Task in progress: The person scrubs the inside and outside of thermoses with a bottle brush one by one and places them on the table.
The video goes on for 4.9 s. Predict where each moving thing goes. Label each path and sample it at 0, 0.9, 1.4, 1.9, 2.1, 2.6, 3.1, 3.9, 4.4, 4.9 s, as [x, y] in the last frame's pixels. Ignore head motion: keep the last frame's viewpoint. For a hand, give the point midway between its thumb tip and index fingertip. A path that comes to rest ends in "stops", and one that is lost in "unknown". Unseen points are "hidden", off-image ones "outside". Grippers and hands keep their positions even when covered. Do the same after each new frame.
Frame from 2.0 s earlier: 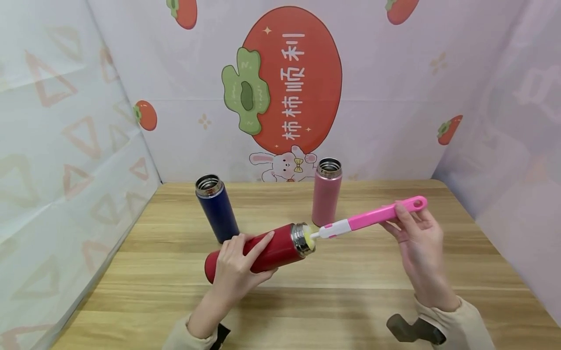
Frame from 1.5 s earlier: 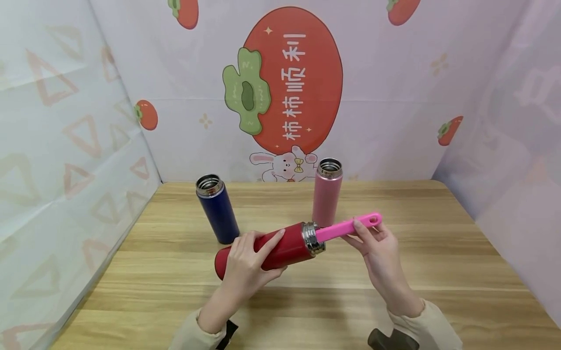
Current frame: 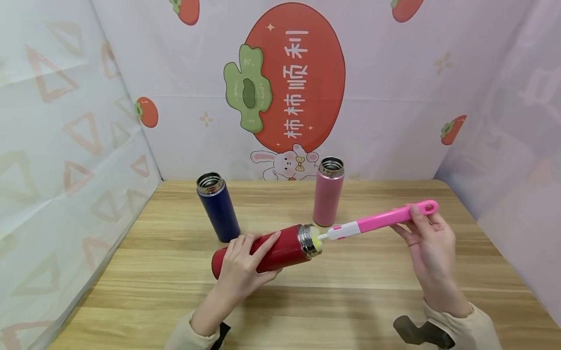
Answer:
red thermos: [266, 252] [259, 252] [264, 251] [268, 251] [269, 251] [264, 253] [260, 255] [250, 259] [232, 259] [233, 259]
pink-handled bottle brush with yellow sponge: [345, 230] [336, 230] [319, 236] [317, 239] [317, 239] [327, 237] [335, 235] [353, 233] [370, 225] [386, 217]
left hand: [279, 253] [274, 253] [278, 252] [282, 253] [282, 253] [278, 255] [272, 257] [264, 260] [250, 257] [248, 257]
right hand: [415, 208] [401, 209] [380, 218] [361, 228] [366, 227] [390, 217] [400, 212] [422, 212] unknown

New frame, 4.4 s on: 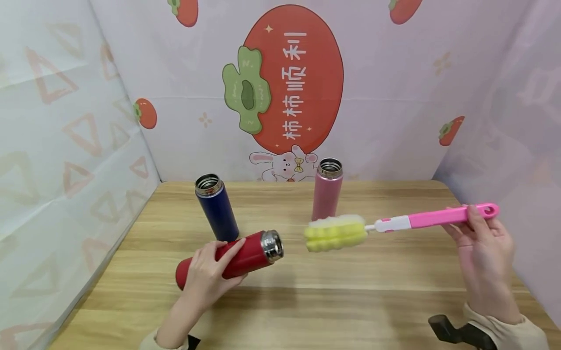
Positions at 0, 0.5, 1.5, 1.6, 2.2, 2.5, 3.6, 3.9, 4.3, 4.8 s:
red thermos: [231, 261] [231, 261] [245, 262] [246, 262] [246, 264] [244, 263] [242, 260] [245, 262] [246, 266] [250, 262]
pink-handled bottle brush with yellow sponge: [368, 226] [384, 218] [355, 216] [355, 215] [359, 216] [359, 222] [363, 237] [365, 233] [363, 223] [368, 222]
left hand: [248, 258] [246, 259] [259, 263] [259, 264] [260, 265] [258, 262] [253, 261] [255, 263] stops

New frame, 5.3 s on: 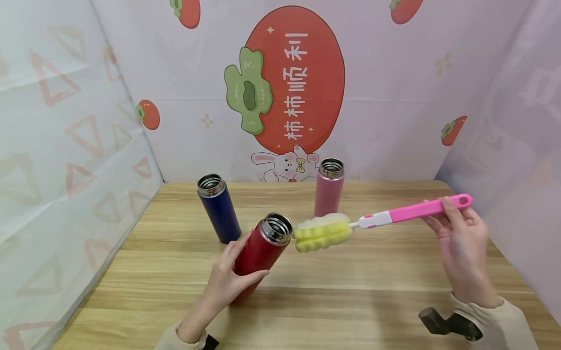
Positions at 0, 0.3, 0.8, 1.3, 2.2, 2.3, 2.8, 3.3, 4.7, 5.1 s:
red thermos: [258, 256] [261, 257] [273, 254] [282, 255] [274, 240] [274, 240] [279, 246] [282, 252] [280, 259] [283, 257]
pink-handled bottle brush with yellow sponge: [378, 220] [383, 215] [380, 204] [362, 191] [349, 236] [348, 241] [347, 243] [355, 210] [360, 183] [359, 184]
left hand: [259, 254] [256, 243] [262, 231] [267, 225] [257, 215] [256, 215] [263, 218] [267, 224] [270, 230] [271, 230]
right hand: [446, 200] [453, 198] [449, 185] [427, 172] [396, 204] [393, 207] [392, 205] [408, 182] [422, 168] [419, 170]

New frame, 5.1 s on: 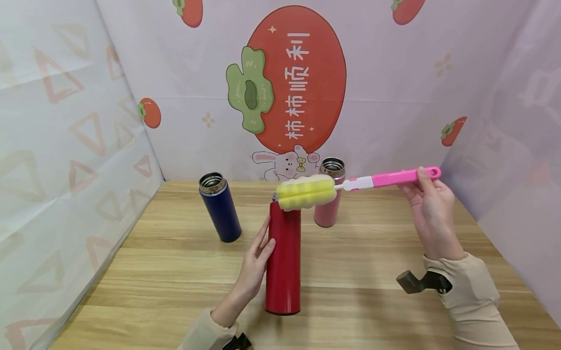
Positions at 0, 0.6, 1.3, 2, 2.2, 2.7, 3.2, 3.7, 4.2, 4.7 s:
red thermos: [284, 256] [283, 247] [279, 242] [280, 247] [280, 250] [281, 253] [281, 254] [278, 252] [281, 250] [281, 247]
pink-handled bottle brush with yellow sponge: [360, 183] [352, 206] [350, 229] [350, 227] [350, 216] [352, 194] [356, 186] [361, 182] [363, 181] [358, 195]
left hand: [272, 229] [267, 222] [264, 220] [266, 223] stops
right hand: [420, 169] [404, 185] [395, 197] [394, 192] [398, 183] [406, 169] [414, 166] [421, 165] [422, 165] [412, 173]

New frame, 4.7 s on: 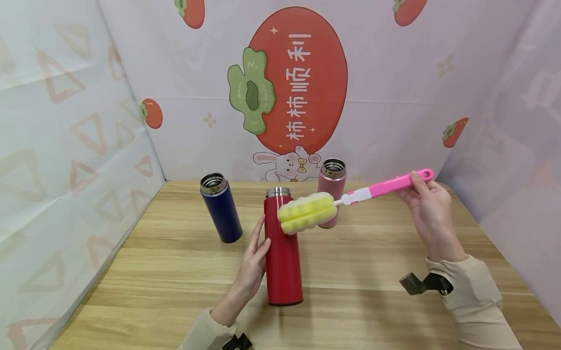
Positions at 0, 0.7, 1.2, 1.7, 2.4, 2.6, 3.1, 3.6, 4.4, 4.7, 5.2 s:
pink-handled bottle brush with yellow sponge: [359, 196] [353, 224] [349, 237] [350, 216] [354, 184] [356, 180] [362, 175] [364, 176] [360, 205] [358, 215] [356, 232]
right hand: [413, 174] [398, 189] [389, 196] [396, 182] [409, 160] [413, 159] [424, 158] [423, 161] unknown

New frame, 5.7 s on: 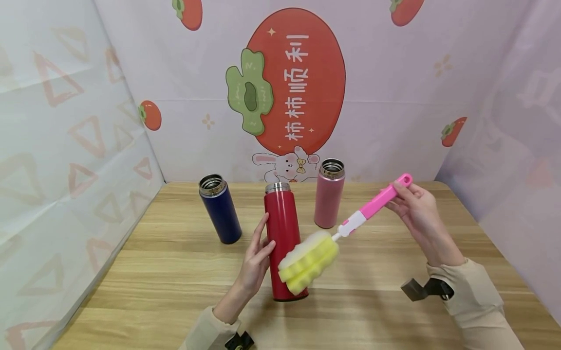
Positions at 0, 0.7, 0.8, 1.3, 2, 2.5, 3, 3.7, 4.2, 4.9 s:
red thermos: [284, 242] [286, 246] [285, 246] [284, 246] [268, 233] [251, 219] [243, 215] [242, 214] [242, 212] [239, 217]
pink-handled bottle brush with yellow sponge: [353, 223] [355, 189] [356, 186] [360, 177] [372, 196] [369, 218] [358, 232] [340, 236] [337, 241] [355, 237]
left hand: [271, 229] [272, 232] [272, 232] [272, 232] [258, 222] [238, 212] [228, 209] [227, 209] [228, 209] [225, 214]
right hand: [396, 185] [408, 163] [410, 162] [419, 158] [430, 176] [426, 193] [410, 203] [390, 213] [385, 212] [406, 212]

